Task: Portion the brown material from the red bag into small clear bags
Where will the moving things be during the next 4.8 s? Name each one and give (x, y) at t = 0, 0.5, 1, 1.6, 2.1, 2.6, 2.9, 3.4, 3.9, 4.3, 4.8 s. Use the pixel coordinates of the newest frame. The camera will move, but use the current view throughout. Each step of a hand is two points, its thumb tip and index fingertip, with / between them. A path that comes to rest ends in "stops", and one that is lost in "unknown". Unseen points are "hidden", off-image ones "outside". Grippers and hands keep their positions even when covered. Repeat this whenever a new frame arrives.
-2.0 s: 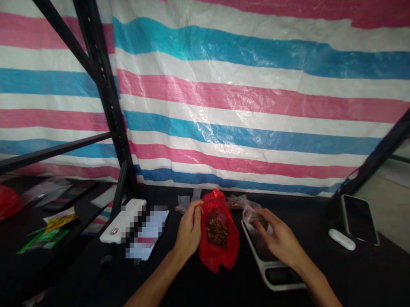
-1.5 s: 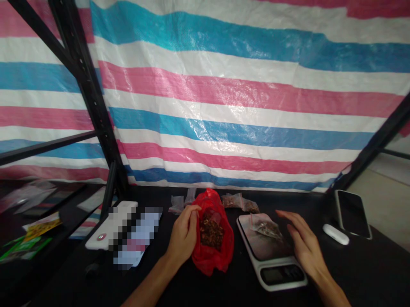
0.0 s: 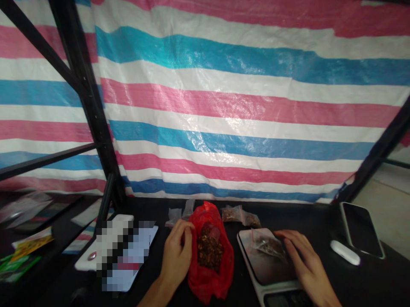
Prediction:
small clear zip bag of brown material: (266, 245) (266, 245) (266, 245) (251, 241) (218, 246) (221, 244) (224, 244) (272, 252) (270, 251) stops
right hand: (284, 240)/(276, 235) (282, 240)/(273, 236) (277, 244)/(270, 233) (248, 246)/(244, 229) (227, 254)/(206, 231) (222, 250)/(208, 230) (226, 247)/(213, 230) (274, 248)/(260, 228) (286, 256)/(268, 235) (281, 260)/(264, 238) (271, 256)/(261, 236)

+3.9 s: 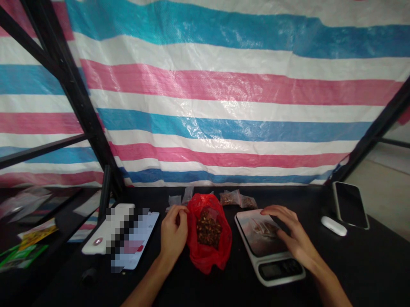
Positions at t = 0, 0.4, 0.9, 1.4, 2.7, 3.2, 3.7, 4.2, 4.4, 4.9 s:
small clear zip bag of brown material: (264, 229) (264, 229) (265, 227) (226, 223) (263, 228) (263, 228) (263, 228) (249, 216) (208, 216) (196, 218)
left hand: (183, 210)/(190, 216) (184, 210)/(190, 216) (183, 210)/(190, 217) (183, 210)/(190, 217) (186, 210)/(193, 217) (186, 210)/(193, 216) (188, 211)/(195, 217) (197, 219)/(201, 222) (207, 227)/(207, 214) (199, 218)/(203, 208)
right hand: (279, 233)/(263, 216) (274, 236)/(259, 218) (265, 233)/(257, 217) (225, 227)/(217, 208) (276, 210)/(266, 201) (284, 211)/(273, 209) (267, 219)/(260, 214) (250, 216)/(251, 211) (215, 214)/(216, 214) (218, 220)/(208, 215)

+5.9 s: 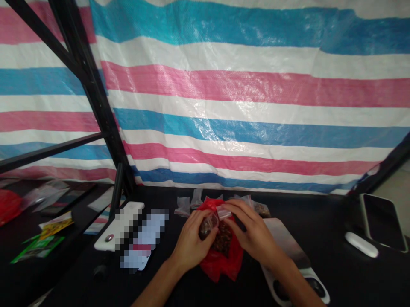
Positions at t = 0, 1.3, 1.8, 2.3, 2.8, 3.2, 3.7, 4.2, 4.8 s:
small clear zip bag of brown material: (208, 225) (278, 240) (278, 240) (278, 240) (265, 232) (235, 233) (277, 235) (280, 241) (280, 241)
small clear plastic scoop: (224, 212) (226, 227) stops
left hand: (214, 226)/(215, 213) (198, 213)/(207, 211) (200, 214)/(208, 215) (202, 215)/(209, 219) (201, 214)/(208, 219) (198, 213)/(205, 216) (200, 214)/(208, 218) stops
right hand: (229, 219)/(221, 206) (309, 231)/(300, 228) (308, 233)/(300, 234) (294, 236)/(289, 233) (261, 237)/(257, 221) (235, 237)/(222, 218) (276, 238)/(272, 219) (301, 229)/(295, 224) (291, 233)/(287, 227)

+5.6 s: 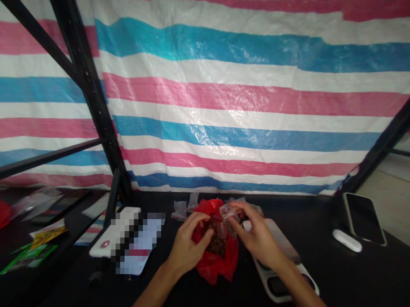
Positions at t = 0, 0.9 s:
small clear zip bag of brown material: (231, 218) (214, 234)
right hand: (232, 219)/(229, 206) (220, 223)/(220, 230)

